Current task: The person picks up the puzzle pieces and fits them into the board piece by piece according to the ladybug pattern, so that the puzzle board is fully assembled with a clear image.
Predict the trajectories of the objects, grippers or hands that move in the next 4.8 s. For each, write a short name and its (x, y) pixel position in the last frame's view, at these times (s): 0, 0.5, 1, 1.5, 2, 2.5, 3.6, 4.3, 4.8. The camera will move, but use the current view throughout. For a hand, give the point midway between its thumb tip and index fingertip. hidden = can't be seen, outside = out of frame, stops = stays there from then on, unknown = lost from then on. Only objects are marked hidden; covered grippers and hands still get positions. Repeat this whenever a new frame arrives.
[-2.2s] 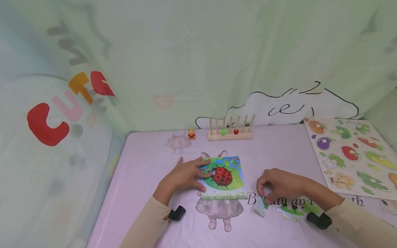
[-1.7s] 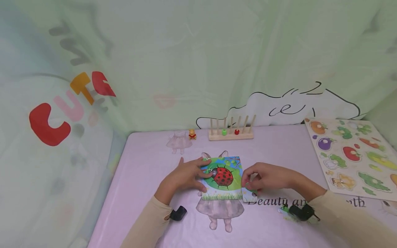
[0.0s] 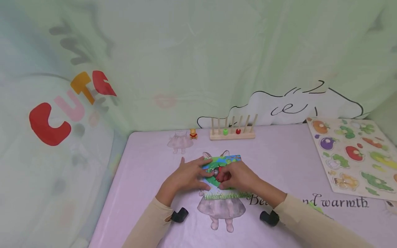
right hand: (229, 185) (229, 185) (228, 184) (225, 177) (224, 175) (223, 175) (260, 179) (290, 204) (294, 207)

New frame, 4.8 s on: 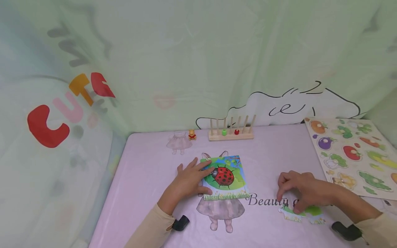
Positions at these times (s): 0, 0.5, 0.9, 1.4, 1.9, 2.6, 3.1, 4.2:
puzzle piece with ladybug legs and grass: (291, 213) (288, 207) (287, 207) (286, 205) (283, 202) (259, 189) (239, 187) (225, 189)
right hand: (293, 207) (292, 203) (293, 203) (293, 199) (287, 196) (261, 182) (249, 180) (238, 186)

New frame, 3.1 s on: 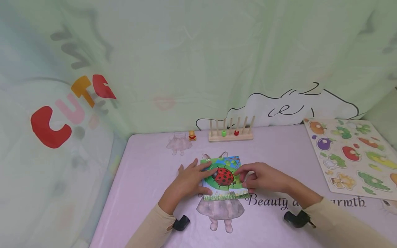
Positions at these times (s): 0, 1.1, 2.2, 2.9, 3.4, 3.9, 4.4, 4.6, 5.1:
puzzle piece with ladybug legs and grass: (239, 187) (225, 190) stops
right hand: (248, 180) (238, 186) (237, 182) (237, 181) (238, 181) (237, 180) (238, 180) (237, 180) (241, 181)

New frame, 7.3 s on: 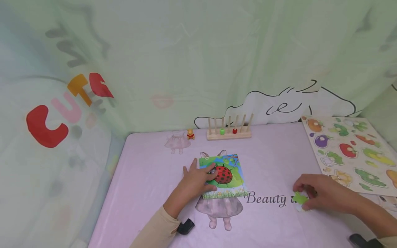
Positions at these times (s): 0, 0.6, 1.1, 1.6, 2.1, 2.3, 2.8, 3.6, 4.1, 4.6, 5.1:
lime green corner puzzle piece: (301, 201) (290, 197) (266, 191) (243, 183) (238, 183) (237, 184) stops
right hand: (305, 199) (295, 194) (271, 186) (252, 178) (245, 178) stops

